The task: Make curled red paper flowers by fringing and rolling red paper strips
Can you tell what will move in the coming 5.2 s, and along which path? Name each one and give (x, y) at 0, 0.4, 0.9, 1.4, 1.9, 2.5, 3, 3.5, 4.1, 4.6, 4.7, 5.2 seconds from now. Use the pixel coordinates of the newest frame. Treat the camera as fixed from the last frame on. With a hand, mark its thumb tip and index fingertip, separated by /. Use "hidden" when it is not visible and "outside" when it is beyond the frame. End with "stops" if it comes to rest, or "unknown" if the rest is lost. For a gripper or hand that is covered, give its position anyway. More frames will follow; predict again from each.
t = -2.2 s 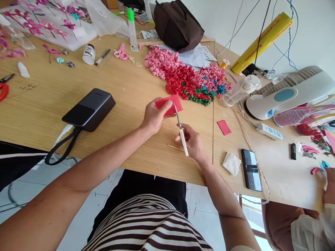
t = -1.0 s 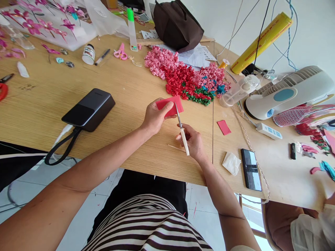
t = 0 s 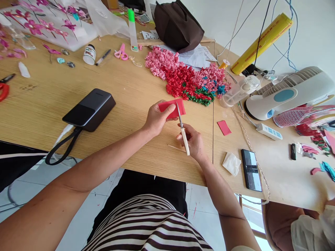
left hand: (179, 104)/(170, 107) (179, 103)/(170, 107) (176, 100)/(168, 105) (172, 97)/(166, 101) (173, 98)/(166, 102) (174, 98)/(167, 102) (174, 97)/(167, 102) (175, 100)/(168, 104) (176, 100)/(168, 105) (176, 102)/(169, 106) stops

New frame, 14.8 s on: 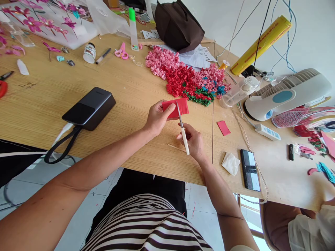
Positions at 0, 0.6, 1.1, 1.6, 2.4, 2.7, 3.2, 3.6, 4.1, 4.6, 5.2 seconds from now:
left hand: (178, 103)/(171, 107) (178, 102)/(171, 107) (178, 102)/(173, 105) (174, 96)/(170, 101) (174, 98)/(170, 102) (174, 98)/(170, 102) (174, 97)/(170, 101) (174, 97)/(170, 101) (175, 97)/(171, 102) (175, 99)/(172, 103) (177, 101)/(173, 105)

